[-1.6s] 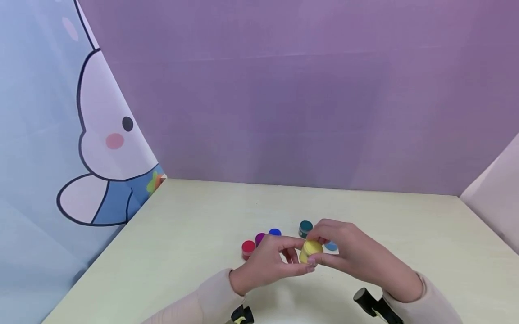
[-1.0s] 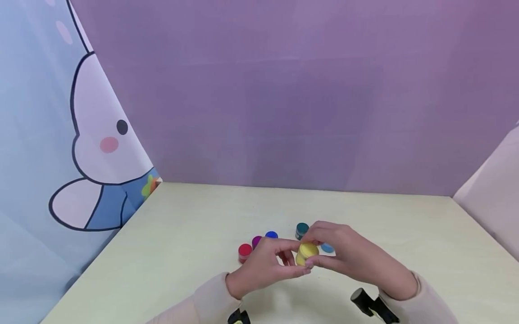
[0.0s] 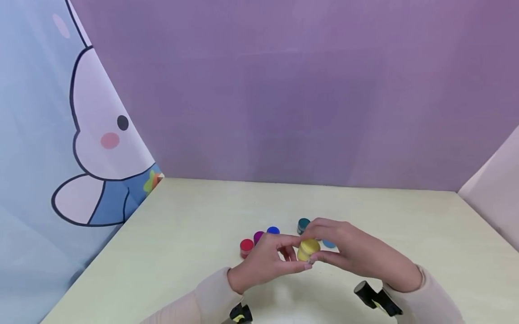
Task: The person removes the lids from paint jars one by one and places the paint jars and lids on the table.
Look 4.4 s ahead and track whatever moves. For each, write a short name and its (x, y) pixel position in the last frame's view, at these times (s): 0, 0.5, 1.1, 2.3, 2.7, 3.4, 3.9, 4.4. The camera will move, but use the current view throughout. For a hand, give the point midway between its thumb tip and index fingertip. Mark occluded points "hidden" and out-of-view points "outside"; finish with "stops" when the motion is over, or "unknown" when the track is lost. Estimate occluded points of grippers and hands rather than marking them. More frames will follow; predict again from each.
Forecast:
yellow paint jar with lid: (308, 250) (308, 251) (309, 250) (309, 249) (309, 249) (309, 246) (307, 242) (305, 240)
right hand: (303, 255) (303, 254) (304, 255) (303, 253) (306, 252) (306, 249) (303, 243) (299, 243)

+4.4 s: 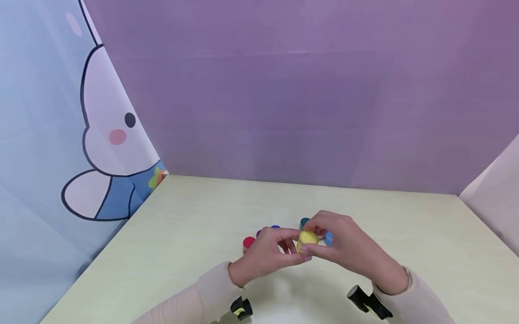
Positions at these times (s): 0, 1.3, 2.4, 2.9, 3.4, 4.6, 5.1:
yellow paint jar with lid: (307, 241) (311, 235) (308, 229) (309, 228) (310, 231) (309, 229) (310, 225)
left hand: (309, 252) (312, 244) (311, 236) (312, 235) (312, 238) (312, 238) (312, 234)
right hand: (302, 244) (306, 237) (303, 229) (304, 229) (305, 233) (306, 231) (306, 227)

